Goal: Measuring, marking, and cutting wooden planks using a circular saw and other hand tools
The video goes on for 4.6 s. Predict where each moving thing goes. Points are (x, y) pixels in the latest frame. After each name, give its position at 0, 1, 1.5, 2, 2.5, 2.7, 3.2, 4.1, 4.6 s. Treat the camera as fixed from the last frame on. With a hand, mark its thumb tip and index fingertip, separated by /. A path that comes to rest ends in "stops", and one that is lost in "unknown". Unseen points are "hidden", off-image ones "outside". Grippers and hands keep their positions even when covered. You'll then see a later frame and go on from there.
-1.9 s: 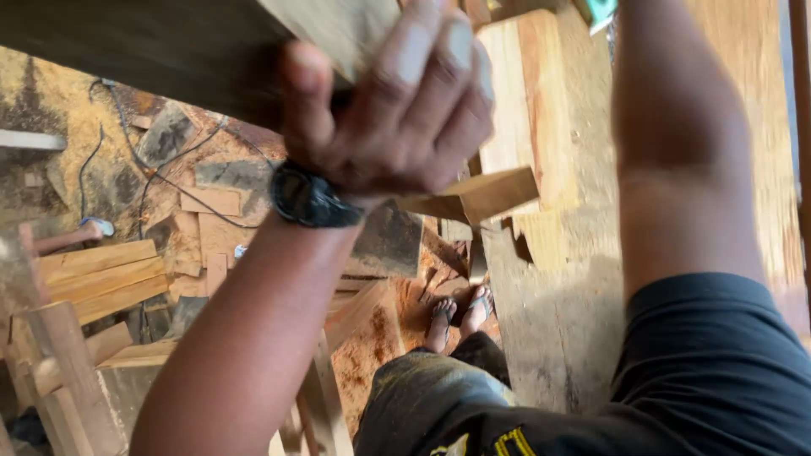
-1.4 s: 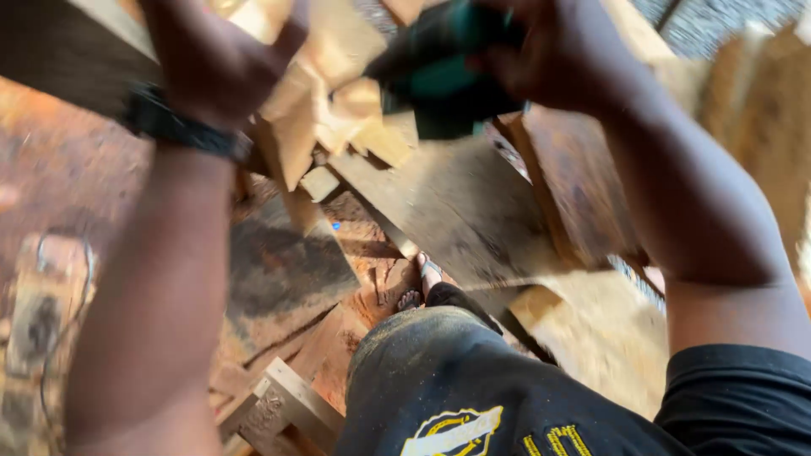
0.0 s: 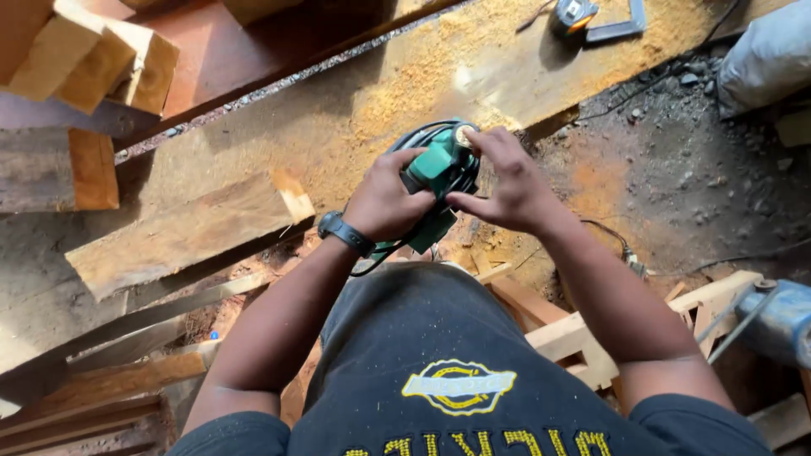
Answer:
green electric planer: (431, 177) (355, 107) (355, 119) stops
planer's black power cord with plug: (412, 139) (396, 79) (489, 93) (361, 182) (356, 152) (376, 66) (301, 107) (453, 11) (492, 167)
left hand: (437, 193)/(436, 152) (313, 69)/(314, 37) (365, 165)/(364, 182) (325, 193)/(342, 200) (263, 86)/(281, 107) (287, 60)/(282, 59) (294, 146)/(295, 143) (482, 105)/(482, 116) (349, 169)/(369, 182)
right hand: (450, 196)/(463, 132) (412, 86)/(413, 90) (438, 138)/(444, 131) (409, 107)/(385, 81) (433, 132)/(422, 131) (427, 130)/(421, 121) (424, 122)/(434, 128) (483, 19)/(456, 16) (543, 168)/(521, 177)

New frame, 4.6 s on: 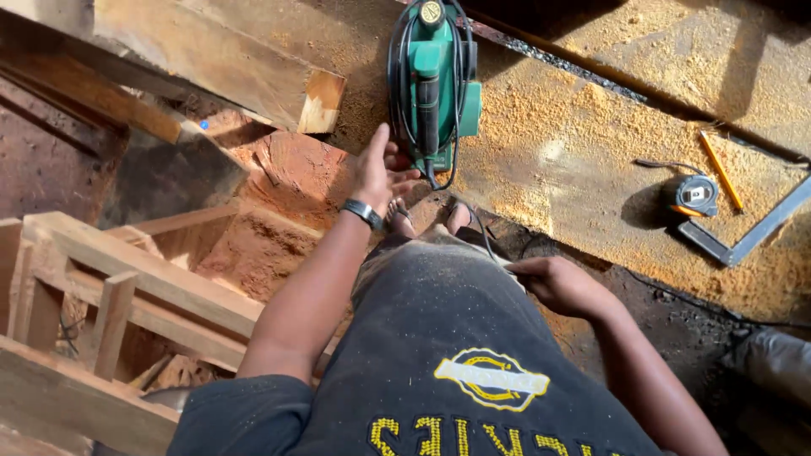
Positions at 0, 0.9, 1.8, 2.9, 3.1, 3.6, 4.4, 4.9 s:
planer's black power cord with plug: (488, 241) (474, 213) (457, 237) (436, 260) (451, 246) (445, 228) (547, 278) (434, 343)
left hand: (383, 125)/(393, 148) (386, 98)/(401, 95) (392, 122)/(391, 122) (413, 165)/(424, 172) (392, 144)/(395, 138) (384, 57)/(394, 62) (421, 365)/(459, 329) (501, 407)/(511, 412)
right hand: (519, 284)/(499, 271) (500, 255)/(492, 232) (504, 291)/(495, 274) (464, 316)/(460, 309) (480, 301)/(481, 284) (491, 302)/(489, 289) (455, 282)/(479, 333) (407, 369)/(425, 356)

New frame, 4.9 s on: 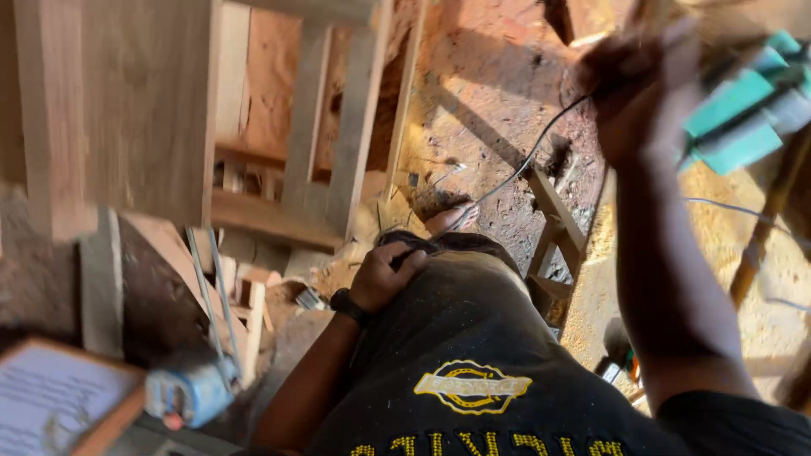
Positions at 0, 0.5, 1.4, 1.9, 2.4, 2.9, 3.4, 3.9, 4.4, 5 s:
planer's black power cord with plug: (526, 162) (346, 384) (269, 424) (251, 432) (295, 345) (285, 331) (298, 311) stops
round black plug with cable: hidden hidden (325, 312) (325, 312) (325, 312) (325, 312) (325, 312) (325, 312) (308, 294) (293, 256)
left hand: (428, 259)/(415, 271) (319, 403)/(328, 394) outside outside (294, 349)/(295, 349) (282, 336)/(284, 335) (295, 315)/(298, 317) stops
right hand: (538, 130)/(541, 151) (324, 405)/(343, 404) (413, 259)/(423, 256) (401, 290)/(403, 271) (314, 314)/(302, 308) (299, 297)/(298, 293) (299, 294)/(298, 294) (298, 296)/(298, 294) (300, 302)/(310, 304) (291, 275)/(293, 273)

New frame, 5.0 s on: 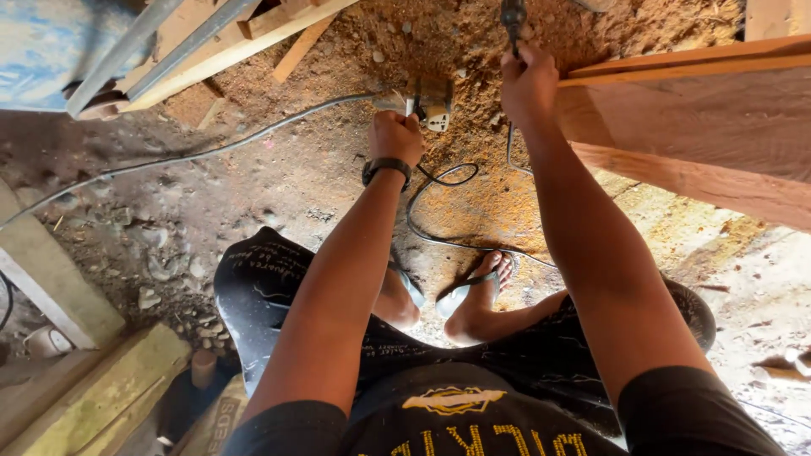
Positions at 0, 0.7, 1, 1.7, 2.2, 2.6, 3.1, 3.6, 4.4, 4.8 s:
planer's black power cord with plug: (418, 119) (402, 124) (409, 124) (431, 129) (442, 128) outside outside outside outside hidden
round black plug with cable: (513, 18) (483, 30) (483, 30) (483, 30) (483, 30) (483, 30) hidden hidden hidden hidden
left hand: (414, 116)/(415, 138) (397, 126)/(401, 139) (405, 127)/(409, 136) (429, 136)/(423, 137) (444, 133)/(436, 136) (445, 135)/(419, 134) outside outside unknown
right hand: (507, 57)/(510, 59) (429, 134)/(433, 112) (431, 138)/(433, 113) (449, 139)/(443, 116) (548, 240)/(551, 207) (611, 279)/(621, 258) outside outside unknown

